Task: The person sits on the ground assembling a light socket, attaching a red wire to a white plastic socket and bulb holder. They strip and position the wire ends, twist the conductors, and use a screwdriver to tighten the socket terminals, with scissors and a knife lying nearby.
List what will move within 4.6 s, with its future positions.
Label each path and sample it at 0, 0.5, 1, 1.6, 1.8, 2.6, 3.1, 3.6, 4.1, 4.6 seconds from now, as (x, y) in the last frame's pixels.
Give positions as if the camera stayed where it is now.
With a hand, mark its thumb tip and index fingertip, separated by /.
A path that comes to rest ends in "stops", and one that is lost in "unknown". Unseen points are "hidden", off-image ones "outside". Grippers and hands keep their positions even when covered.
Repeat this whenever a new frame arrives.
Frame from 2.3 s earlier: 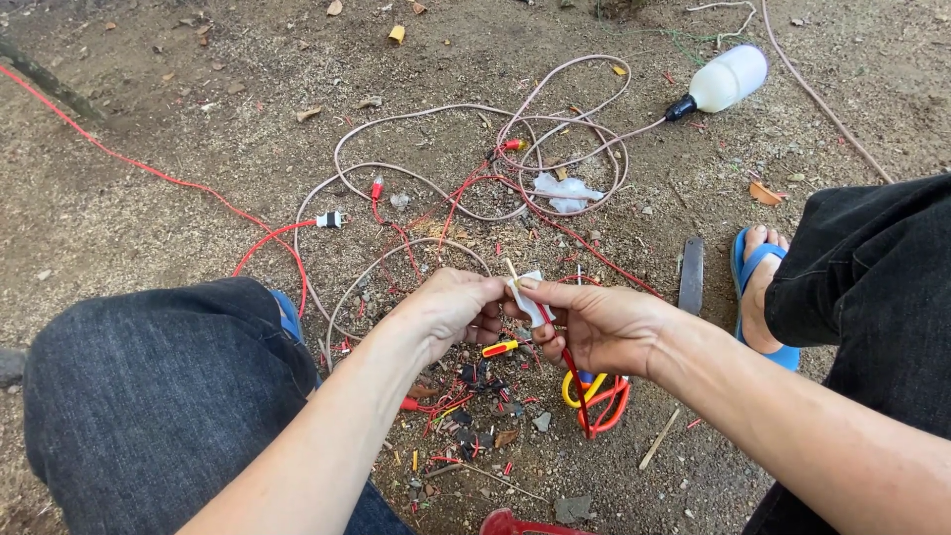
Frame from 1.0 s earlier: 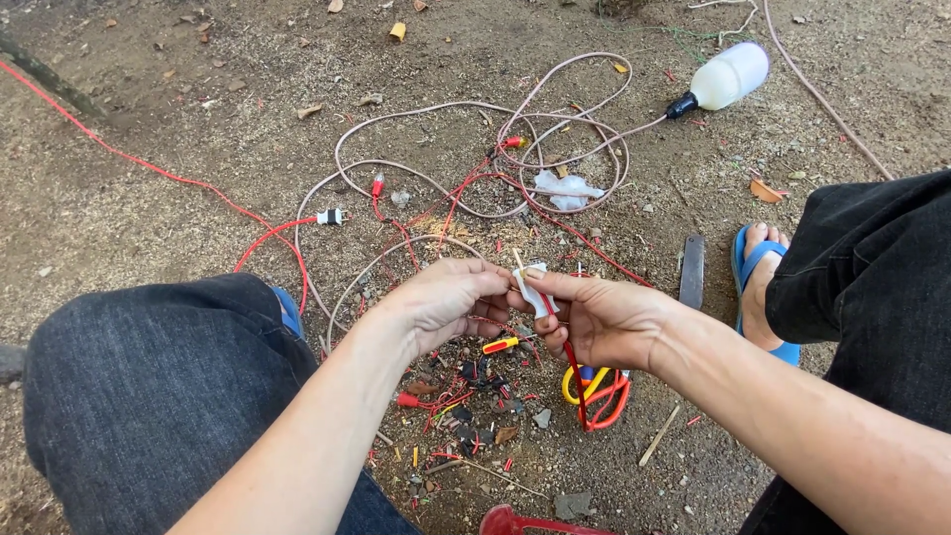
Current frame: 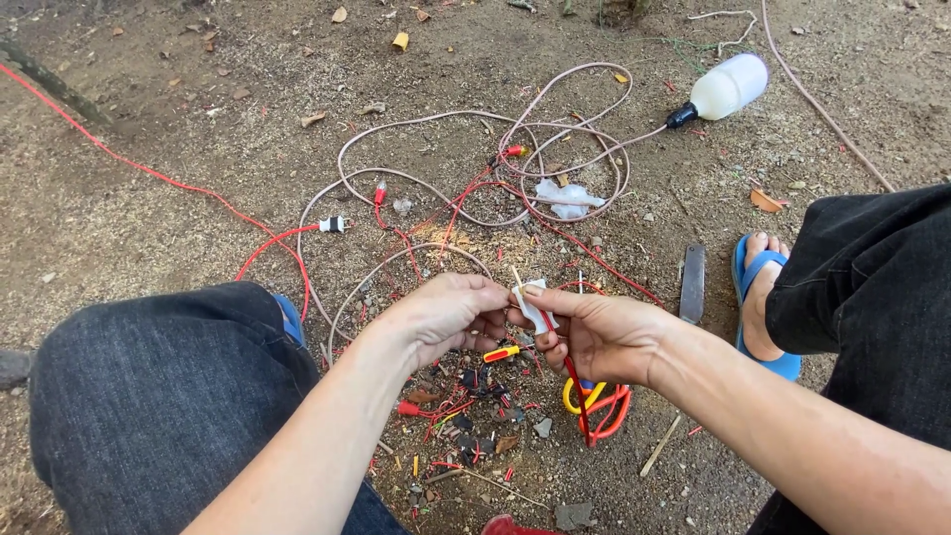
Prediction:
left hand: (510, 298)/(512, 305) (510, 291)/(504, 306) (495, 284)/(493, 303) (494, 287)/(492, 301) (492, 291)/(494, 300) (485, 305)/(500, 299) stops

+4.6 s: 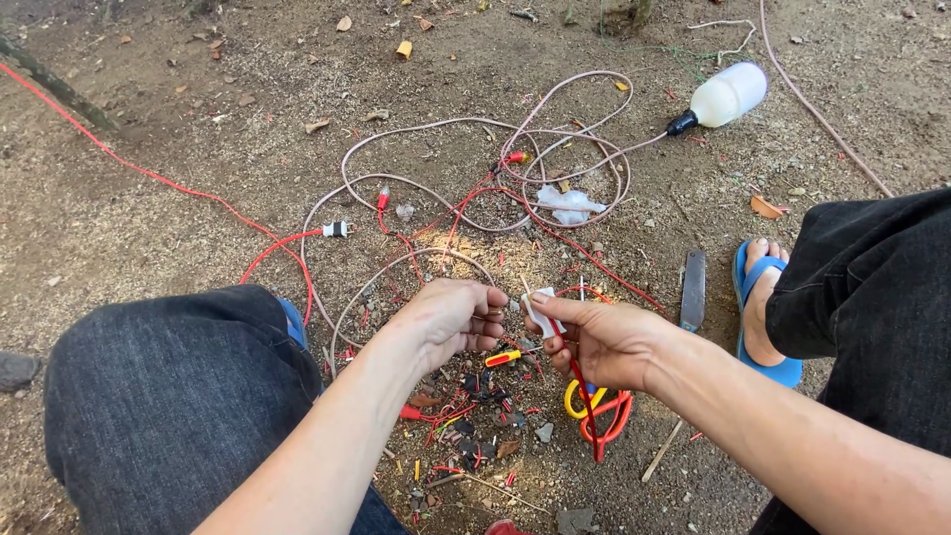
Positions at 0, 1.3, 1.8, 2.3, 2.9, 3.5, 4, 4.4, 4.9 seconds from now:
left hand: (481, 309)/(501, 301) (488, 309)/(509, 302) (488, 310)/(509, 302) (489, 309)/(510, 298) (498, 311)/(521, 302) (544, 289)/(535, 299) (532, 294)/(521, 303) stops

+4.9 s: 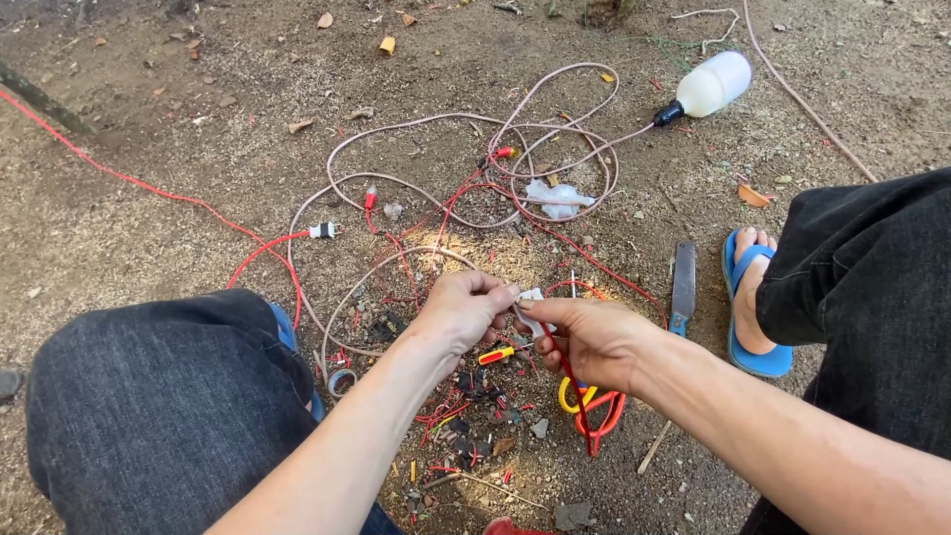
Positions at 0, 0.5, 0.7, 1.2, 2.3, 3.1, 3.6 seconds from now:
white plastic socket with red wire: (532, 312) (532, 314) (532, 314) (533, 313) (522, 302) (465, 292) (436, 334)
left hand: (514, 293)/(509, 302) (515, 295)/(510, 303) (514, 294)/(510, 302) (518, 292)/(513, 302) (507, 286)/(498, 289) (447, 287)/(442, 288) (426, 328)/(423, 327)
right hand: (521, 310)/(525, 311) (522, 314)/(524, 315) (521, 312)/(524, 314) (522, 313)/(524, 312) (526, 304)/(532, 311) (556, 340)/(558, 336) (545, 370)/(538, 377)

